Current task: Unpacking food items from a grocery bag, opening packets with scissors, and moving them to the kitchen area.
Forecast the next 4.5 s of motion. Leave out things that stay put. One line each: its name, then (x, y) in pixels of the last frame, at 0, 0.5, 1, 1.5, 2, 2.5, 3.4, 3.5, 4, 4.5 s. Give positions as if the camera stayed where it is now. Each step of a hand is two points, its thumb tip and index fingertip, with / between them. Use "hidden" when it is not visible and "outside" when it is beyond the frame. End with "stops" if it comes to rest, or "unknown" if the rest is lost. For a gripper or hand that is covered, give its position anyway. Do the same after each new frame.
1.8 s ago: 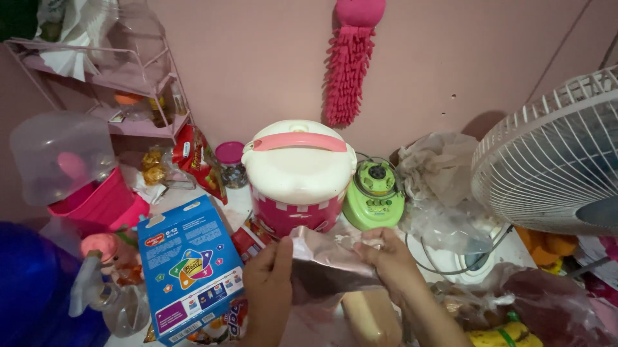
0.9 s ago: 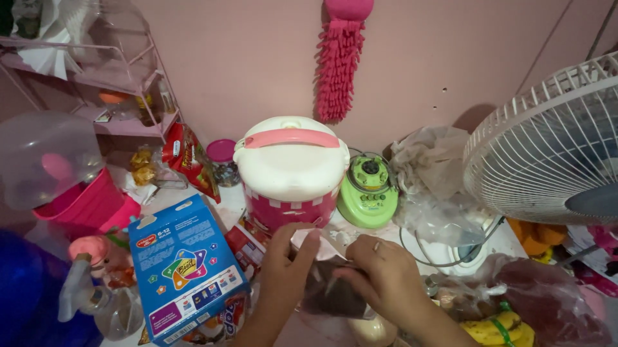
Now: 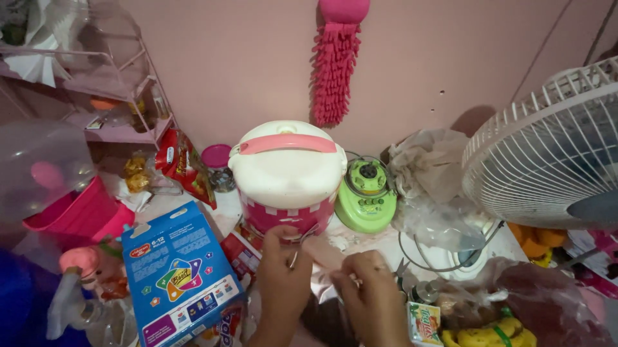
silver foil pouch: (323, 301) (329, 270) (326, 300) (367, 219) (346, 232) (363, 229) stops
pink lidded container: (324, 256) (324, 256) (324, 256) (324, 256) (324, 256) (311, 275) (312, 282) (311, 282) (313, 274) (314, 281)
left hand: (303, 250)/(291, 232) (314, 228)/(300, 218) (312, 327)/(310, 297) (290, 310)/(269, 247) (290, 333)/(269, 290) (316, 307)/(293, 264) (288, 287)/(280, 273) (299, 290)/(283, 271) (301, 285)/(281, 257) (300, 288)/(282, 258)
right hand: (331, 280)/(341, 274) (338, 299)/(343, 250) (335, 320)/(332, 286) (364, 245)/(382, 224) (351, 253)/(365, 228) (331, 260)/(339, 238) (352, 279)/(358, 262) (358, 265)/(363, 257) outside outside

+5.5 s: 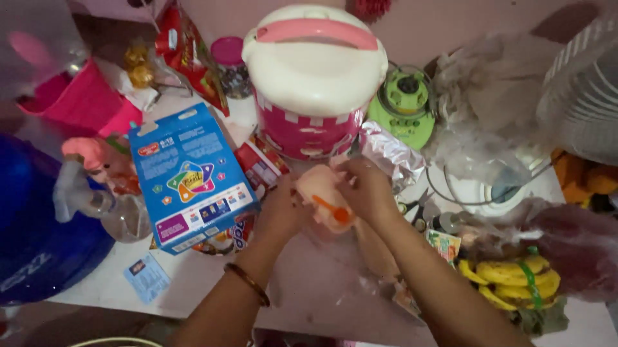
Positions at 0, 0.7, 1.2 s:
left hand: (314, 205)/(297, 177) (314, 215)/(298, 187) (297, 196)/(302, 183)
right hand: (339, 187)/(341, 172) (363, 168)/(369, 158) (322, 213)/(328, 176)

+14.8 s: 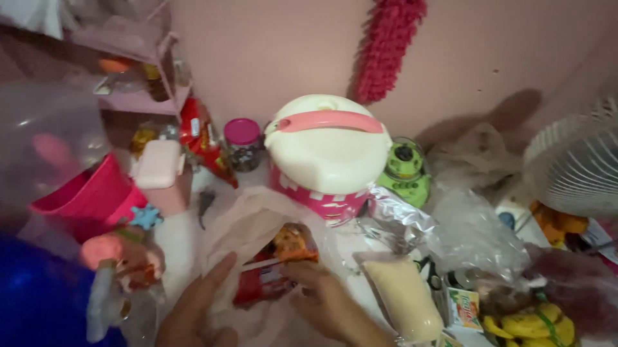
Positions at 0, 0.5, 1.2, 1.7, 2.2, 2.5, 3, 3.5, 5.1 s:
clear bag of sugar: (404, 297) (406, 292) (275, 263) (301, 294) stops
black-handled scissors: (427, 272) (427, 272) (427, 272) (422, 265) (387, 261) (348, 299) (348, 299) (348, 299) hidden
seasoning sachet: (464, 309) (464, 309) (464, 309) (464, 309) (464, 309) (464, 309) (449, 309) (326, 317) hidden
white plastic grocery bag: hidden (289, 268) (296, 253) (303, 259) (303, 260) (305, 270) (311, 281) (316, 277) hidden
red snack packet: (266, 280) (290, 300) stops
right hand: (292, 295)/(286, 273) (400, 293)/(417, 259) (270, 278)/(282, 241) (414, 289)/(414, 261) (389, 264)/(390, 248) (399, 285)/(390, 258) (447, 322)/(428, 293) (393, 319)/(388, 273) (511, 291)/(512, 284)

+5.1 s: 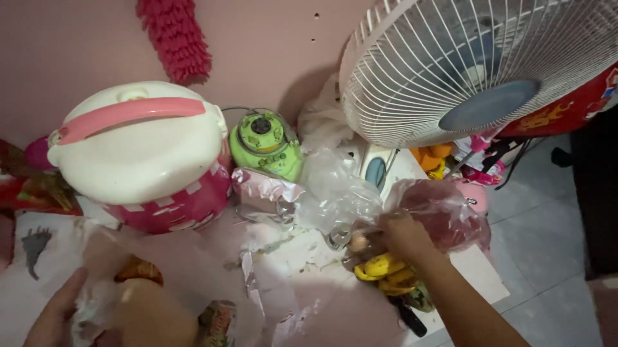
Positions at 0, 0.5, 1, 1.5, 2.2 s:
clear bag of eggs: (372, 243) (376, 224) (380, 218) (275, 257) outside
white plastic grocery bag: hidden (152, 294) (139, 300) (119, 312) (48, 344)
right hand: (379, 233)/(381, 226) (393, 210)/(382, 196) (401, 199)/(395, 187) (300, 208)/(291, 203) outside

